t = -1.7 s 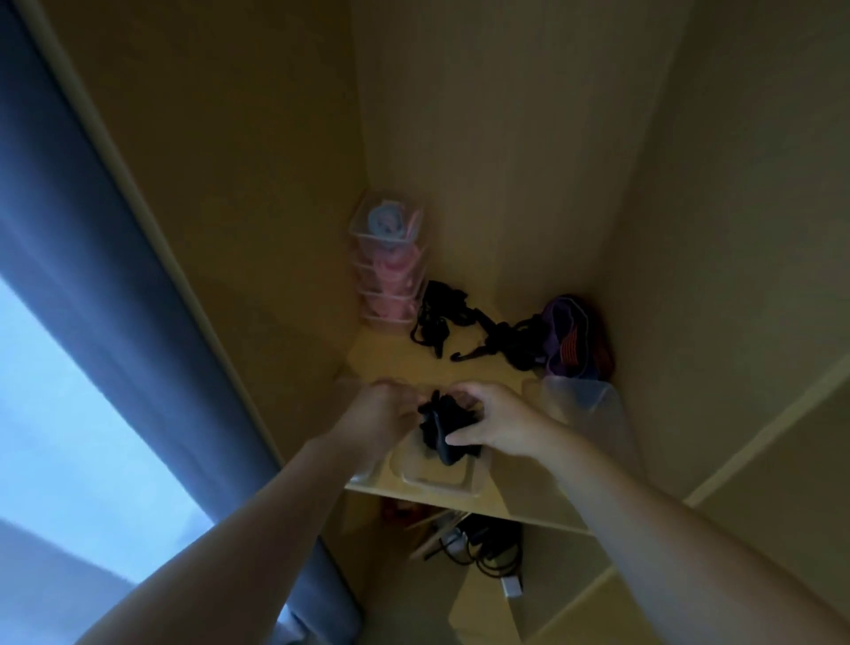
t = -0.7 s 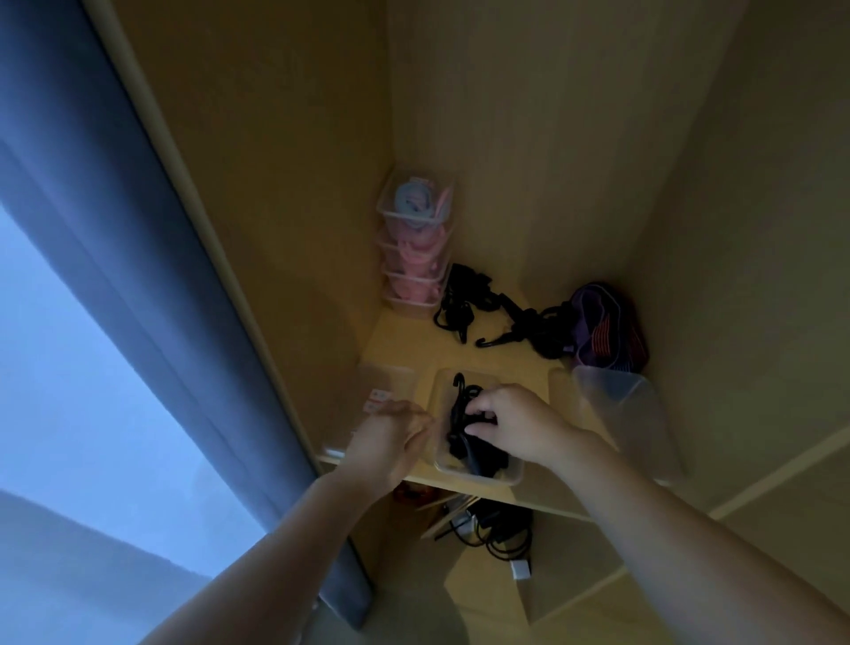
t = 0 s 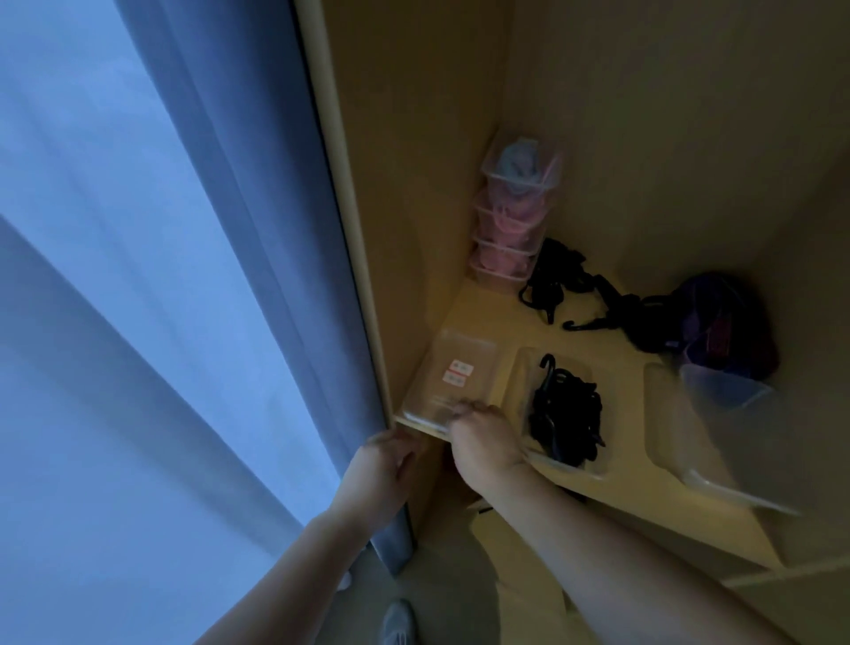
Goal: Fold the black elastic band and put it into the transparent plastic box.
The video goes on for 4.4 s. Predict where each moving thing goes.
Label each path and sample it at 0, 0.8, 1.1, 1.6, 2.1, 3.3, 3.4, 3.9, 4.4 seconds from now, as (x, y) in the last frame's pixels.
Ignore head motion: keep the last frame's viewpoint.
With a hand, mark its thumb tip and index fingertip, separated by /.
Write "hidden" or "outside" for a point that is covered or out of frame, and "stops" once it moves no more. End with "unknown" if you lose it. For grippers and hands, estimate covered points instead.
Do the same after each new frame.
black elastic band with hooks: (567, 414) (567, 414) (567, 414) (567, 414) (567, 414) (588, 403) (582, 403) (572, 363) (568, 344)
transparent plastic box: (568, 418) (568, 418) (568, 418) (568, 418) (568, 418) (580, 412) (576, 412) (568, 372) (564, 348)
transparent plastic lid: (452, 380) (507, 339) (561, 396) (581, 410) (574, 412) (579, 407) (576, 408) (570, 369) (565, 345)
left hand: (417, 453)/(429, 457) (452, 371)/(460, 372) (529, 380)/(531, 352) (550, 410)/(559, 372) (544, 403)/(557, 363) (565, 386)/(550, 344) (566, 382)/(565, 343) (554, 364)/(540, 329) (550, 339)/(548, 312)
right hand: (460, 425)/(446, 418) (533, 423)/(531, 413) (586, 485)/(577, 459) (594, 411)/(597, 386) (614, 414)/(613, 379) (605, 403)/(615, 366) (591, 404)/(610, 376) (595, 388)/(611, 372) (570, 365)/(601, 340)

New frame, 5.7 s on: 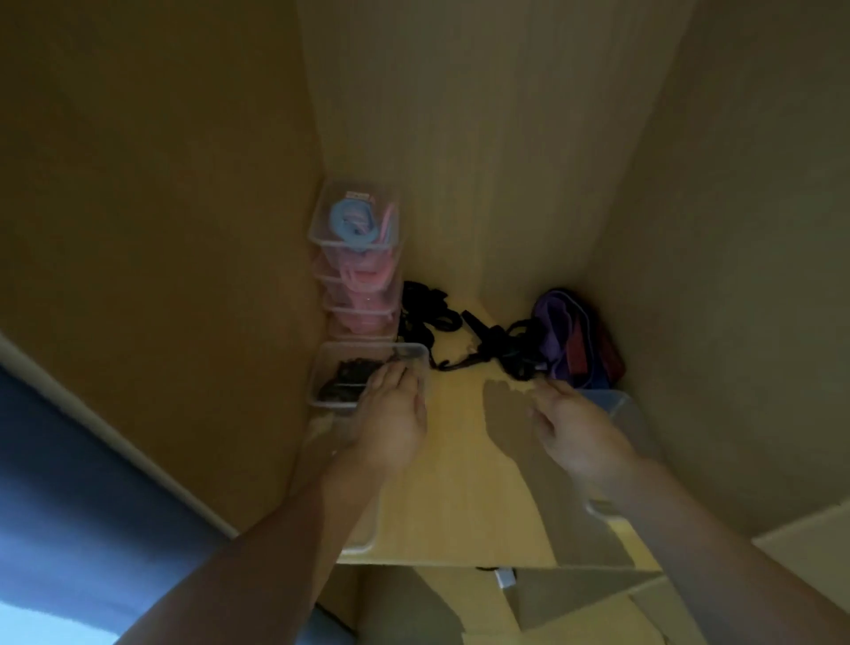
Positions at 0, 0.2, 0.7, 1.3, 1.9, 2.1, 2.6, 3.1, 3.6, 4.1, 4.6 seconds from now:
transparent plastic box: (622, 428) (622, 428) (609, 451) (613, 456) (533, 427) (489, 451) (472, 488) (480, 441) stops
black elastic band with hooks: (506, 346) (506, 346) (506, 346) (506, 346) (506, 346) (506, 346) (506, 346) (506, 346) (509, 349) (518, 228) (522, 191)
left hand: (420, 393)/(415, 368) (472, 423)/(479, 399) (514, 469)/(526, 443) (535, 459)/(542, 432) (488, 423)/(466, 371) (455, 430)/(435, 378) (439, 453)/(433, 414) (424, 396)/(432, 375) (425, 348)/(431, 339) (491, 161)/(485, 164) (438, 62)/(435, 76)
right hand: (533, 411)/(533, 376) (577, 464)/(580, 421) (621, 522)/(572, 477) (606, 517)/(589, 507) (498, 505)/(500, 490) (527, 454)/(532, 406) (512, 461)/(501, 424) (489, 355)/(481, 330) (472, 329)/(466, 340) (495, 185)/(477, 182) (509, 200)/(501, 197)

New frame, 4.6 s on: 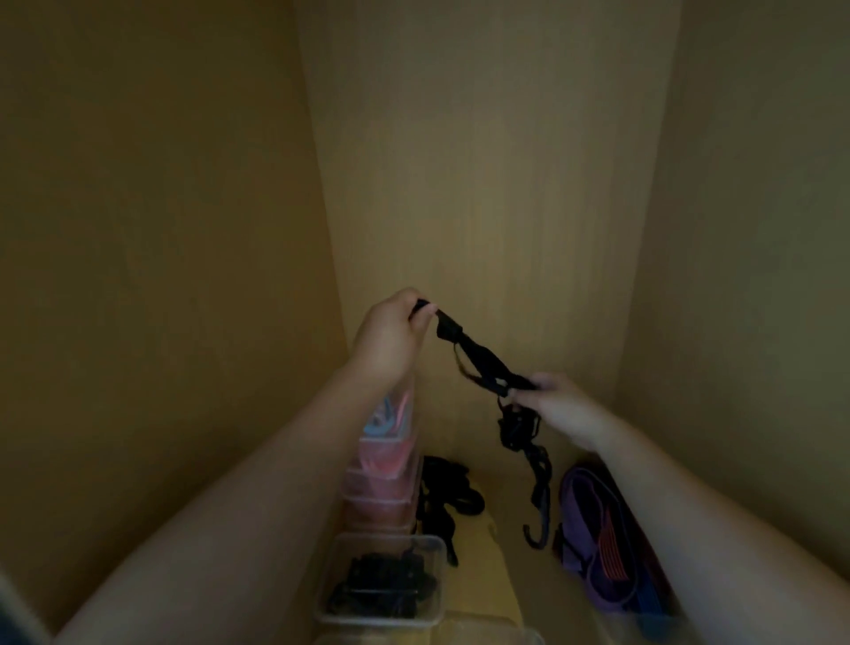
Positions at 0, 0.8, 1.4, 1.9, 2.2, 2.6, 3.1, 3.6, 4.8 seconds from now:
black elastic band with hooks: (511, 399) (496, 351) (458, 347) (449, 323) (429, 358) (476, 378) (537, 355) (547, 359) (527, 376)
left hand: (431, 303)/(431, 310) (446, 354)/(459, 345) (386, 242)/(402, 239) (352, 224)/(364, 215) (364, 264)/(372, 268) (454, 310)/(467, 294) (447, 333)/(437, 352) (434, 317)/(447, 322) (447, 322)/(440, 309)
right hand: (507, 396)/(500, 393) (482, 325)/(467, 315) (457, 405)/(457, 395) (510, 404)/(503, 422) (499, 407)/(497, 406) (455, 353)/(461, 292) (497, 310)/(481, 306) (508, 299)/(509, 320) (483, 314)/(487, 343)

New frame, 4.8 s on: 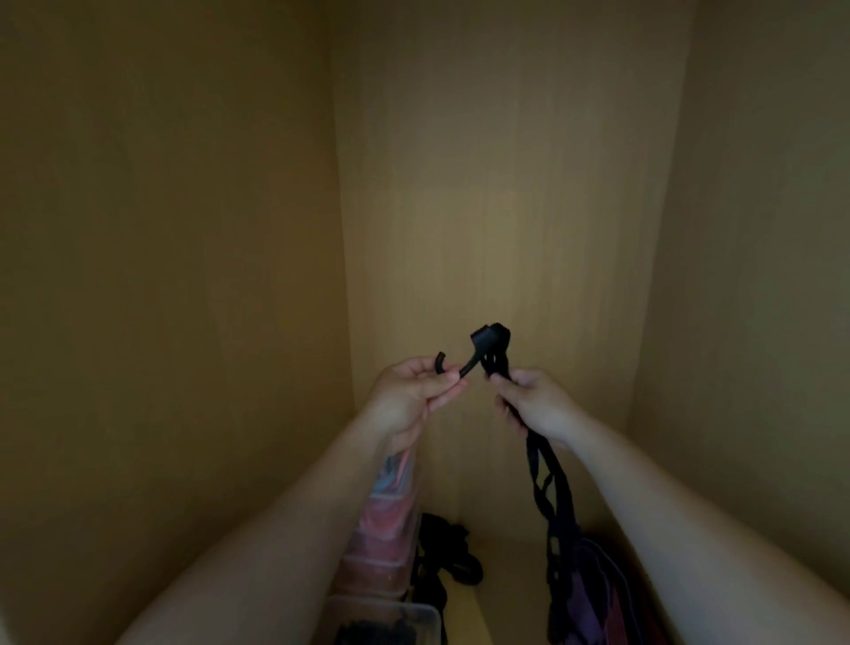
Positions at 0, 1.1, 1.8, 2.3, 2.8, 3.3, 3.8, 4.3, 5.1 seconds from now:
black elastic band with hooks: (537, 446) (515, 570) (482, 509) (492, 495) (498, 490) (478, 495) (473, 528) (469, 530) (470, 523)
left hand: (457, 380)/(451, 367) (437, 539)/(454, 541) (443, 522)/(440, 516) (455, 529)/(449, 530) (478, 533)/(479, 522) (453, 510)/(451, 502) (444, 513)/(461, 504) (461, 526)/(451, 516) (453, 501)/(443, 520)
right hand: (492, 374)/(495, 404) (476, 536)/(472, 525) (466, 529)/(460, 504) (468, 500)/(471, 517) (469, 490)/(468, 521) (476, 546)/(457, 517) (481, 540)/(471, 530) (487, 541)/(469, 519) (505, 536)/(487, 495)

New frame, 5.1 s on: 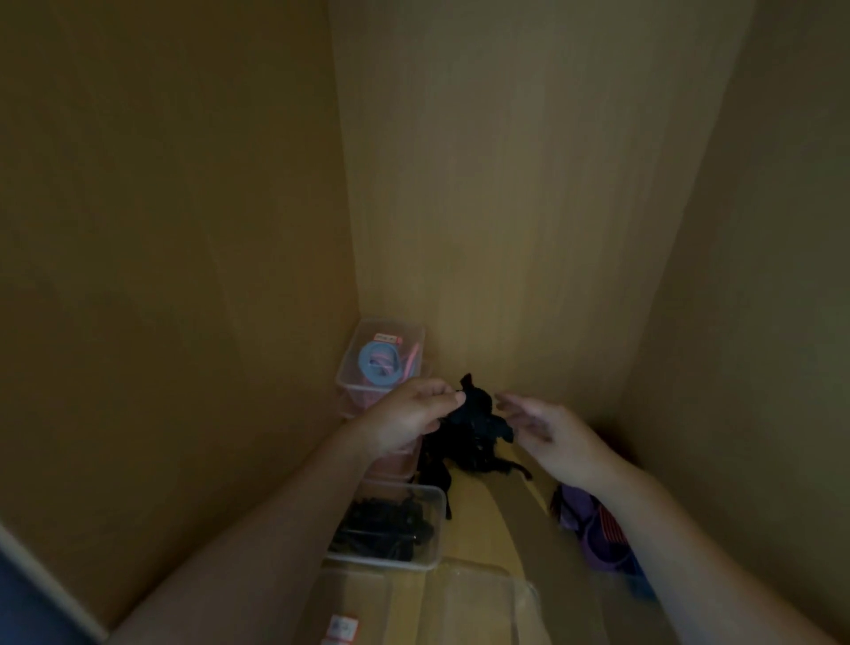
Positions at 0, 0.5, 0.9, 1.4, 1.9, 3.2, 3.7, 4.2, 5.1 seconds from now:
black elastic band with hooks: (478, 416) (486, 382) (495, 374) (480, 391) (494, 421) (475, 366) (491, 371) (494, 381) (487, 426)
left hand: (461, 396)/(451, 413) (467, 364)/(464, 384) (481, 352)/(474, 377) (463, 362)/(444, 374) (502, 439)/(470, 427) (455, 346)/(466, 357) (475, 376)/(470, 382) (484, 403)/(489, 398) (479, 438)/(476, 432)
right hand: (512, 430)/(495, 392) (468, 446)/(466, 409) (478, 429)/(473, 424) (511, 428)/(494, 390) (507, 402)/(512, 394) (508, 422)/(497, 405) (482, 408)/(476, 402) (492, 398)/(486, 399) (481, 437)/(483, 402)

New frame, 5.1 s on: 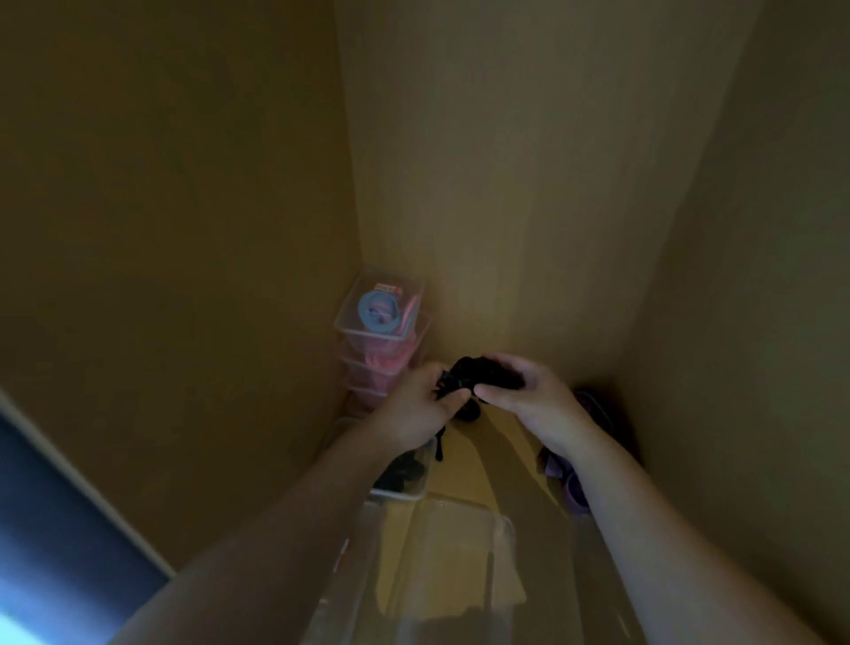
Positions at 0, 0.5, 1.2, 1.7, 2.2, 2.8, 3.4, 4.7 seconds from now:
black elastic band with hooks: (479, 376) (475, 463) (463, 561) (466, 571) (465, 575) (465, 575) (465, 575) hidden
black elastic band with hooks: (462, 411) (462, 411) (462, 411) (462, 411) (462, 411) (462, 411) (460, 398) (536, 281)
left hand: (470, 386)/(468, 381) (464, 481)/(455, 477) (448, 596)/(445, 541) (442, 580)/(457, 544) (411, 514)/(425, 502) (385, 451)/(399, 450) (436, 406)/(441, 389) (412, 45)/(422, 56)
right hand: (472, 386)/(478, 353) (467, 480)/(480, 450) (463, 592)/(464, 529) (475, 583)/(478, 541) (480, 503)/(482, 481) (450, 463)/(431, 446) (484, 383)/(476, 388) (503, 242)/(499, 243)

